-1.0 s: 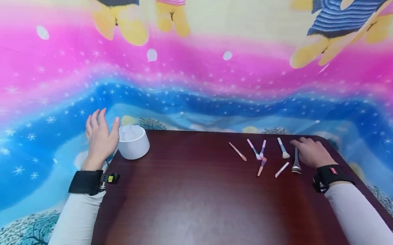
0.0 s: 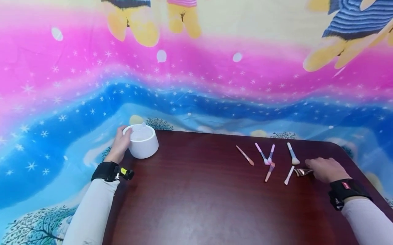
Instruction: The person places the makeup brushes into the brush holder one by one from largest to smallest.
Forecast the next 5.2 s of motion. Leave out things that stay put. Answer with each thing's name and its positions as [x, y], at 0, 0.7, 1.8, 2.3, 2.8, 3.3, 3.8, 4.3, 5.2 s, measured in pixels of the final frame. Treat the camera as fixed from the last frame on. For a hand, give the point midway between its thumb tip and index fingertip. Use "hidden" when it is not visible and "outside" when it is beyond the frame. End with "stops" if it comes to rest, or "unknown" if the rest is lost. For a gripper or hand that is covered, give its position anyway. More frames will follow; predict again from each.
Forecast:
white round brush holder: [142, 141] [168, 142] [216, 153] [216, 153] [218, 155] stops
large metallic bronze brush: [307, 171] [318, 144] [251, 121] [235, 124] [232, 129] [225, 135] stops
blue-handled brush with cream bristles: [293, 154] [293, 154] [293, 154] [293, 154] [293, 154] [293, 154] [293, 154] [292, 152] [279, 165]
left hand: [129, 127] [159, 126] [215, 133] [215, 135] [217, 136] stops
right hand: [314, 171] [321, 150] [251, 122] [236, 125] [232, 133] [233, 140] [271, 131] [294, 149] [285, 167]

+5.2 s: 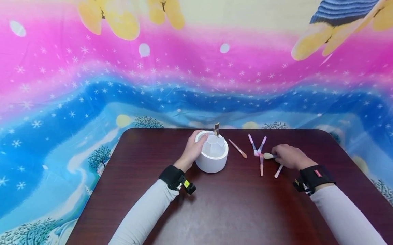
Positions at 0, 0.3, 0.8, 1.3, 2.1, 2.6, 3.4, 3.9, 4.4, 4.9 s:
blue-handled brush with cream bristles: [271, 157] [265, 144] [245, 129] [231, 121] [223, 133] [220, 135] stops
pink-blue brush with pale pink bristles: [262, 146] [262, 146] [262, 146] [262, 146] [262, 146] [262, 146] [260, 148] [262, 150] [269, 157] [250, 135]
right hand: [277, 159] [268, 150] [248, 132] [233, 122] [226, 134] [246, 131] [263, 144] [268, 151] [270, 157] [253, 136]

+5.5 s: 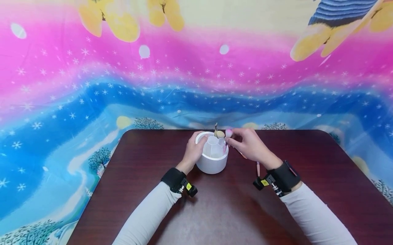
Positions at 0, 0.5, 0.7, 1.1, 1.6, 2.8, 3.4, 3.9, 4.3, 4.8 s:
pink-blue brush with bright pink bristles: [252, 147] [252, 147] [252, 147] [253, 146] [257, 151] [248, 141] [227, 141] stops
right hand: [229, 141] [233, 139] [245, 135] [253, 142] [258, 151] [250, 139] [230, 142] [237, 138] [259, 145] [261, 165]

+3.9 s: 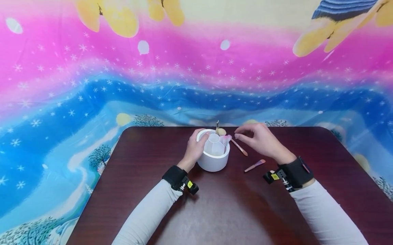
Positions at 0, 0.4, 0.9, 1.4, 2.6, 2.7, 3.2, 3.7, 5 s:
peach-handled brush with reddish bristles: [254, 165] [254, 165] [254, 166] [254, 167] [232, 137] [229, 138] [222, 148] [223, 153] [223, 153]
slim pink brush with orange bristles: [239, 147] [239, 147] [239, 147] [239, 147] [239, 147] [239, 147] [239, 147] [239, 147] [266, 158]
right hand: [237, 136] [260, 142] [262, 163] [256, 166] [235, 137] [231, 138] [226, 144] [242, 138] [268, 153]

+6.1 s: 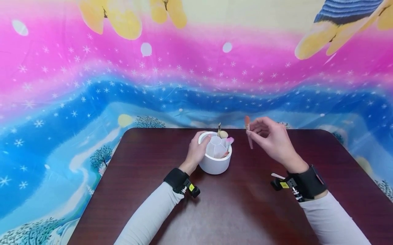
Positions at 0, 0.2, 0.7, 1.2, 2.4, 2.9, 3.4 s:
slim pink brush with orange bristles: [249, 133] [237, 133] [220, 145] [220, 156] stops
small pale pink brush: [278, 176] [278, 176] [278, 176] [278, 176] [277, 179] [266, 160] [234, 142]
right hand: [251, 130] [239, 133] [223, 144] [236, 144] [280, 182] [264, 160] [237, 143]

